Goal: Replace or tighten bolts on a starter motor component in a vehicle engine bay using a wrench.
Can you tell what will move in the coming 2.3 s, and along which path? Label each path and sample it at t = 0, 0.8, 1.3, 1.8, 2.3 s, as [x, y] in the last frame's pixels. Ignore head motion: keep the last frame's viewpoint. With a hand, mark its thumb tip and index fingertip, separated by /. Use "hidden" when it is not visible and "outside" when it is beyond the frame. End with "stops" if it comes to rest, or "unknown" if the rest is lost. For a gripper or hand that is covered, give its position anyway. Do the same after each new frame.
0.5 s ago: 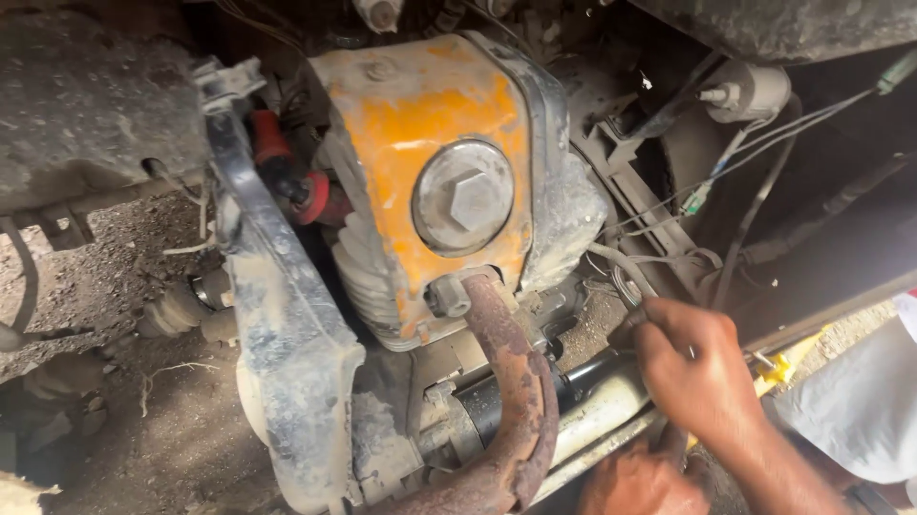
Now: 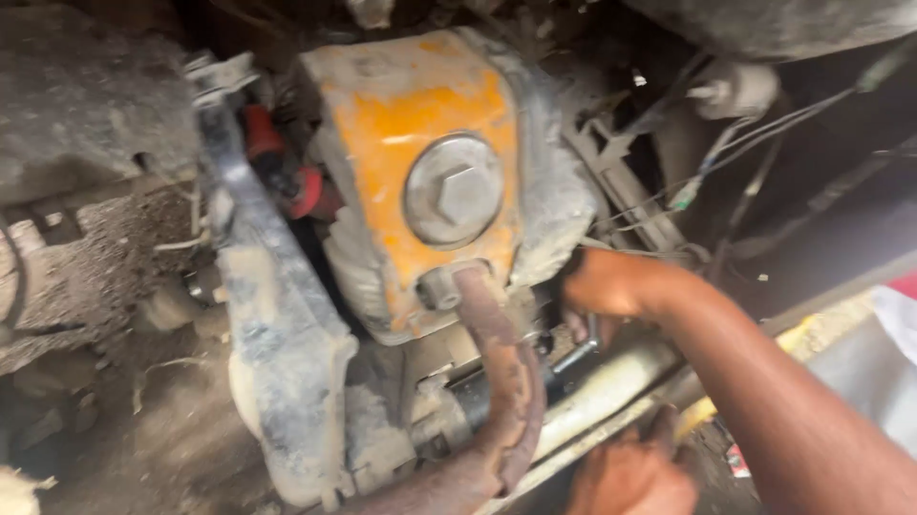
left hand: [683, 478]/[670, 453] [683, 471]/[665, 434] [675, 467]/[661, 447] [682, 482]/[669, 461] [686, 473]/[663, 451]
right hand: [584, 300]/[579, 321] [640, 335]/[614, 332] [575, 308]/[575, 335] [625, 320]/[611, 326] [632, 331]/[613, 329]

